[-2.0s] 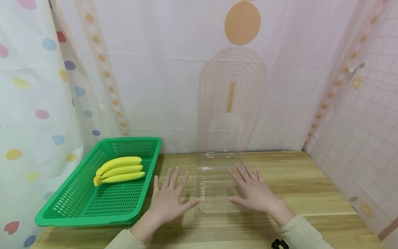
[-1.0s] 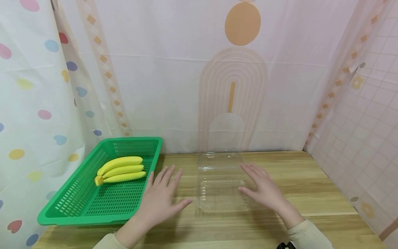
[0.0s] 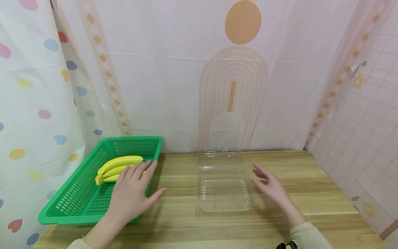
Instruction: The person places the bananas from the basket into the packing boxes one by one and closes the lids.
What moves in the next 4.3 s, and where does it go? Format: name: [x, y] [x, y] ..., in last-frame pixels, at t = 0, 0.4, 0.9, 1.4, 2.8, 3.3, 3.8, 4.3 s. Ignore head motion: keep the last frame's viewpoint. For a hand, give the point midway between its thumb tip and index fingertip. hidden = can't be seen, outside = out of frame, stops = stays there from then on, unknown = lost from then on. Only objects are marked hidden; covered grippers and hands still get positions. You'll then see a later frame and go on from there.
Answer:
left hand: [153, 175] [141, 173] [127, 169] [118, 160] [121, 140] [121, 137] [121, 138] [124, 141]
right hand: [242, 170] [245, 170] [246, 171] [244, 175] [242, 178] stops

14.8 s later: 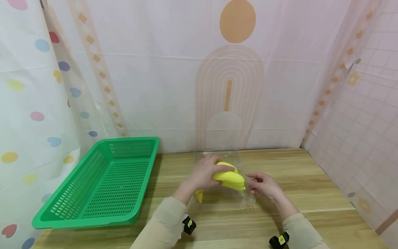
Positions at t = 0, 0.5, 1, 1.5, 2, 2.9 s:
left hand: [219, 176] [220, 181] [221, 183] [220, 183] [221, 181] [201, 163]
right hand: [238, 178] [238, 178] [238, 178] [238, 178] [239, 175] [240, 168]

